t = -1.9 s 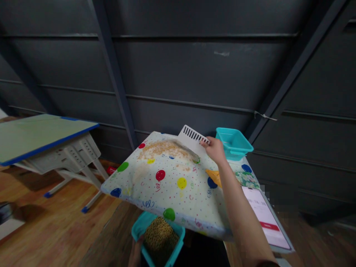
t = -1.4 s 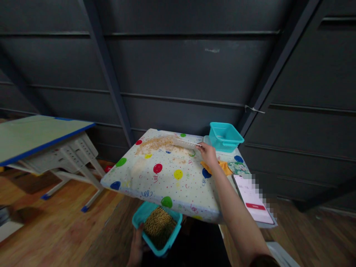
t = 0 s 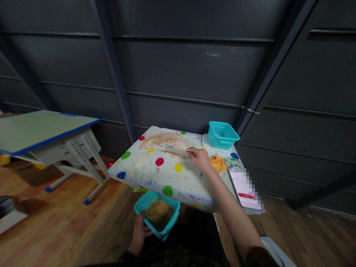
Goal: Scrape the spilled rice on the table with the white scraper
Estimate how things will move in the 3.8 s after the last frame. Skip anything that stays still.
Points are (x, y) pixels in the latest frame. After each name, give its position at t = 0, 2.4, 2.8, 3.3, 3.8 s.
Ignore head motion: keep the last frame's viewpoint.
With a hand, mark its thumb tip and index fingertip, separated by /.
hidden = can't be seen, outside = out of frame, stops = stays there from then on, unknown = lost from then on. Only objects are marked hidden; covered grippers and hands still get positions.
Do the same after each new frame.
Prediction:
white slotted scraper: (175, 150) (195, 171) (178, 173) (190, 168) (172, 160)
spilled rice: (166, 141) (159, 142) stops
right hand: (189, 152)/(185, 153) (205, 177)/(202, 177) (187, 188)/(182, 182) (198, 166)/(204, 169) (174, 155)/(182, 156)

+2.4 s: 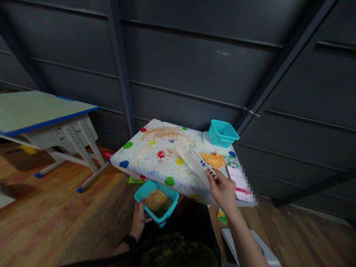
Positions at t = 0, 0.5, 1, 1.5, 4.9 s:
white slotted scraper: (197, 165) (181, 165) (193, 162) (175, 153) (165, 147)
right hand: (207, 171)/(204, 171) (188, 179)/(184, 174) (202, 160)/(206, 164) (178, 148)/(185, 150) (174, 154)/(172, 153)

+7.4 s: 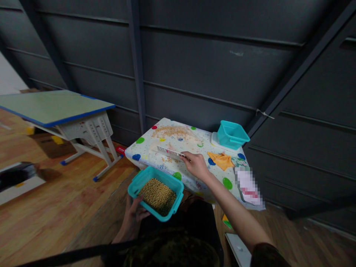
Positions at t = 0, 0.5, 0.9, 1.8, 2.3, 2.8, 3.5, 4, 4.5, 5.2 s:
white slotted scraper: (170, 154) (174, 158) (177, 155) (172, 156) (170, 160) (167, 164) (181, 146) (175, 150) (174, 153) (174, 154)
right hand: (182, 158)/(177, 157) (186, 160)/(182, 160) (188, 158)/(184, 157) (183, 160)/(179, 160) (181, 162)/(178, 163) (180, 167)/(175, 168) (189, 150)/(187, 149) (184, 152)/(182, 152) (181, 153)/(181, 155) (180, 152)/(183, 156)

